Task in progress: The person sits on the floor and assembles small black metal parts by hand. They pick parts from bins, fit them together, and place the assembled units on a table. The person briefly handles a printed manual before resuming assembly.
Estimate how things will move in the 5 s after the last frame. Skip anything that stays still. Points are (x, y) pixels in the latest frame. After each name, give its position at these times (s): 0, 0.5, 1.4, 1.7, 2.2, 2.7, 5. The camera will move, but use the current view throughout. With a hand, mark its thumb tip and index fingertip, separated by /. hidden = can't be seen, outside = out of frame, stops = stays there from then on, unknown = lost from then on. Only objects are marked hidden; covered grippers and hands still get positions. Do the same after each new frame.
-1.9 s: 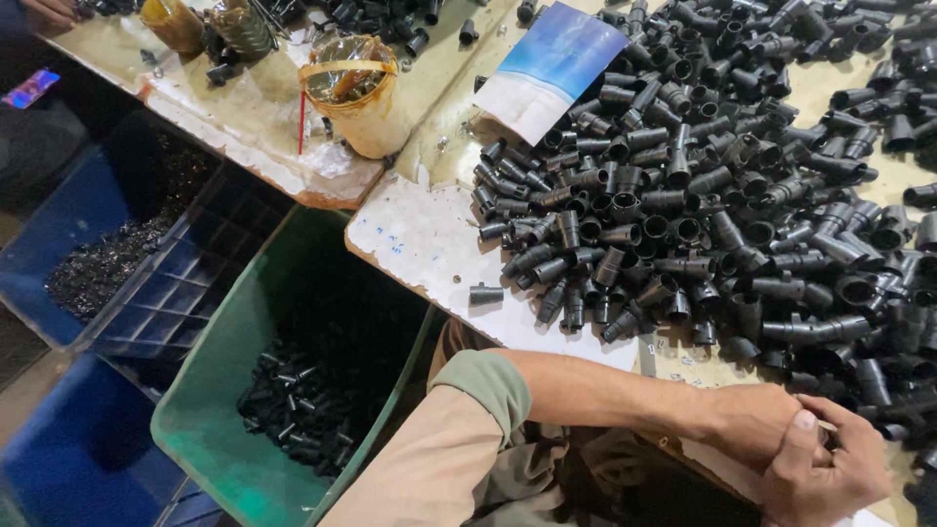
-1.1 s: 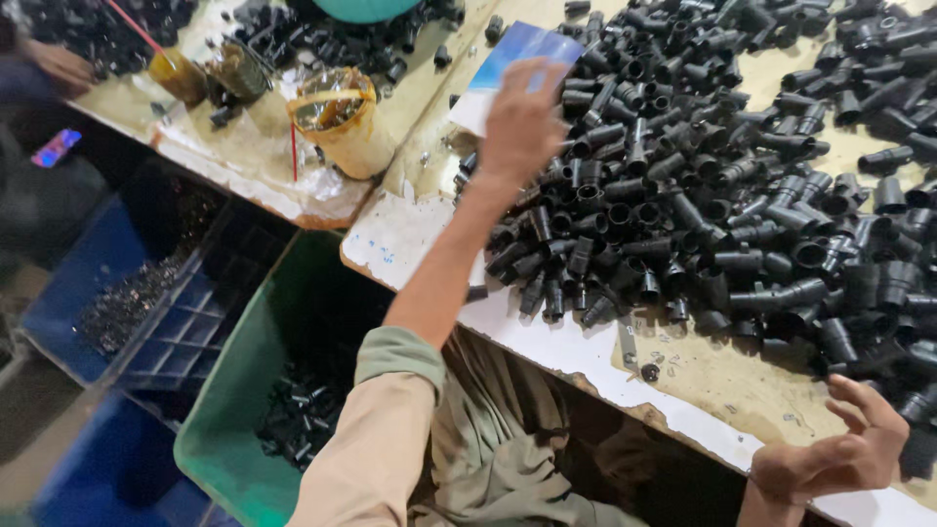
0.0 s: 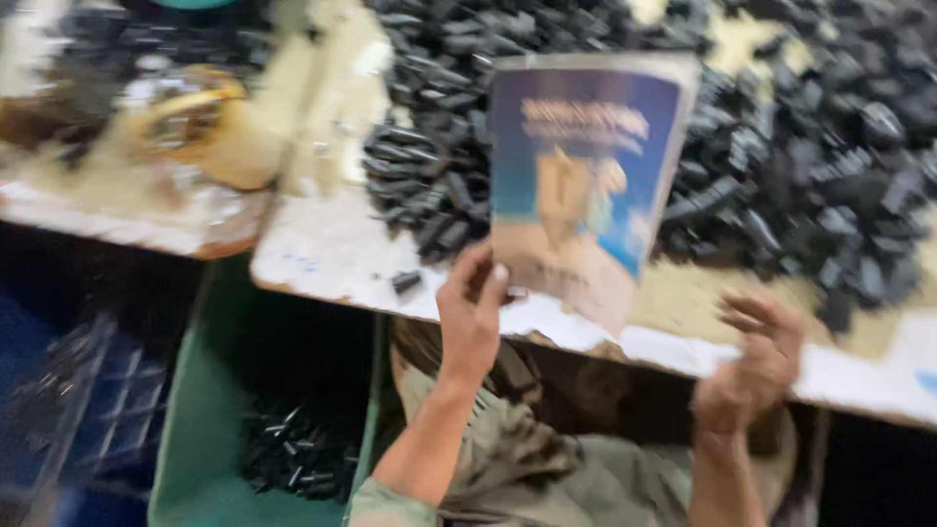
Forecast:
blue and white printed manual: (581, 187) (686, 308) (709, 311) (700, 308) (696, 312) (676, 308) hidden
left hand: (502, 271)/(503, 243) (595, 329)/(597, 295) (640, 379)/(635, 326) (652, 407)/(639, 317) (659, 413)/(641, 316) (559, 338)/(577, 321) (321, 3)/outside
right hand: (762, 334)/(756, 300) (727, 344)/(717, 331) (756, 357)/(732, 336) (745, 346)/(727, 332) (778, 352)/(733, 330) (746, 353)/(725, 340) (760, 348)/(740, 341)

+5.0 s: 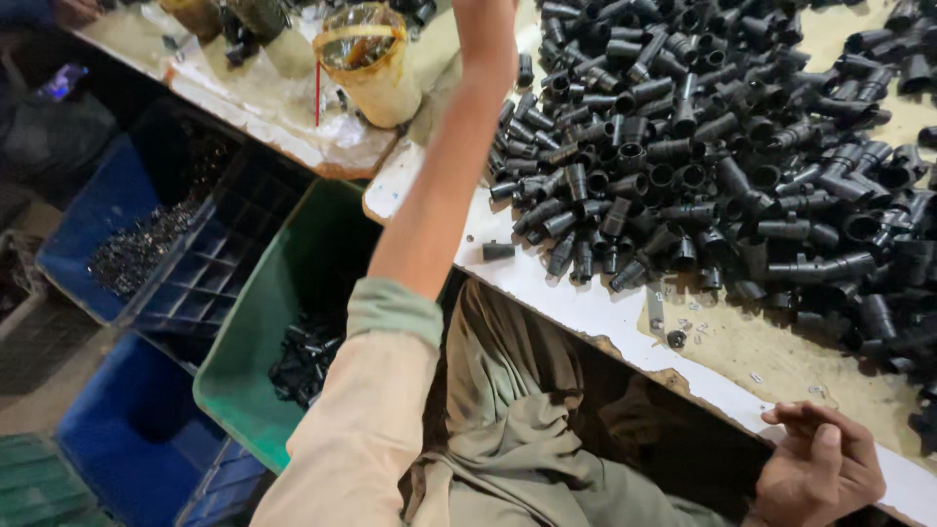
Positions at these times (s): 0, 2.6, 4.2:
left hand: outside (665, 353)/(674, 334) (669, 353)/(680, 336)
right hand: (826, 434)/(806, 420) outside outside

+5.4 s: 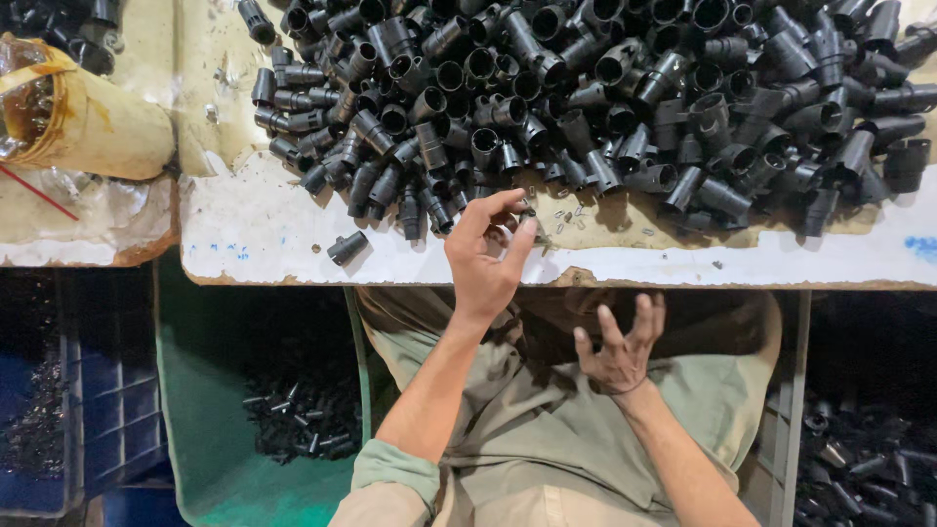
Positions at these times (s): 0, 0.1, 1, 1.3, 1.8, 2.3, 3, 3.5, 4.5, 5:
left hand: (531, 223)/(518, 194) (529, 223)/(516, 195) (504, 216)/(512, 197) (513, 216)/(513, 201) (513, 215)/(517, 211) (540, 220)/(538, 214) (364, 224)/(360, 220) (410, 216)/(356, 175) (402, 201)/(345, 137) unknown
right hand: (580, 322)/(601, 300) (563, 310)/(575, 288) (543, 319)/(541, 296) (538, 315)/(541, 295) (543, 328)/(534, 304) (526, 370)/(516, 366) (526, 356)/(542, 380) (527, 361)/(538, 371) (485, 334)/(488, 359) (477, 357)/(479, 356)

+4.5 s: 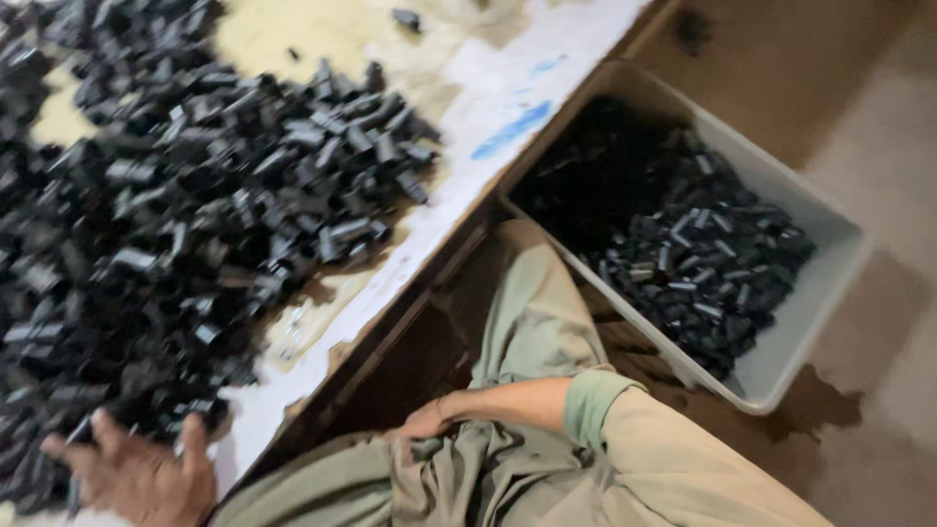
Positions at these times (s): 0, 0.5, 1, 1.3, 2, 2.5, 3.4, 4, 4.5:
right hand: (372, 443)/(408, 456) (380, 467)/(395, 463) (337, 500)/(331, 488) (364, 472)/(363, 455) (410, 432)/(411, 412) (388, 416)/(392, 397) (410, 267)/(394, 227) (356, 279)/(295, 185) (330, 294)/(283, 217)

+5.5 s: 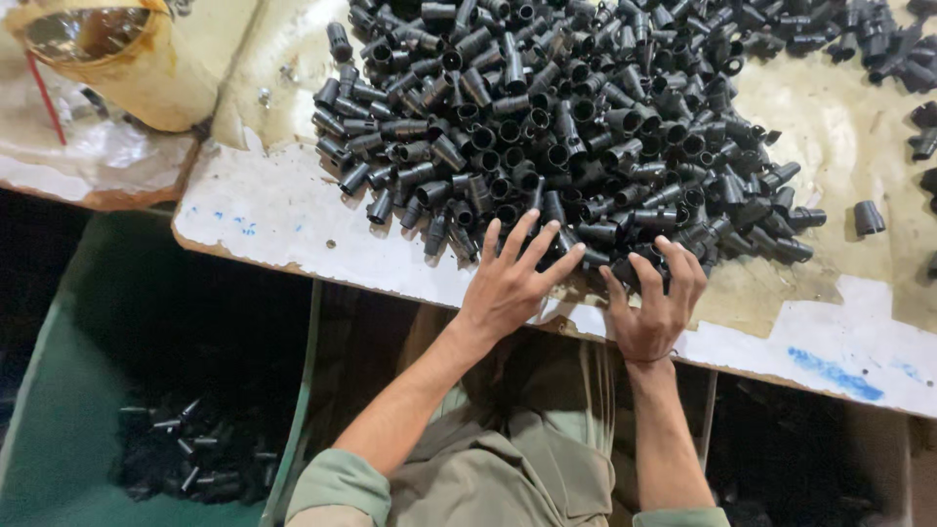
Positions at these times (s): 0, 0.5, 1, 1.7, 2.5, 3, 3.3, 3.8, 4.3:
left hand: (547, 273)/(580, 246) (543, 270)/(564, 239) (535, 269)/(553, 244) (532, 276)/(553, 249) (525, 273)/(539, 250) (538, 276)/(547, 261) (537, 279)/(545, 261) (532, 272)/(537, 260) (488, 379)/(490, 350)
right hand: (603, 270)/(632, 259) (568, 279)/(585, 262) (582, 274)/(594, 256) (585, 275)/(595, 259) (577, 277)/(596, 262) (578, 275)/(582, 266) (567, 284)/(582, 271) (558, 289)/(572, 281) (483, 419)/(493, 402)

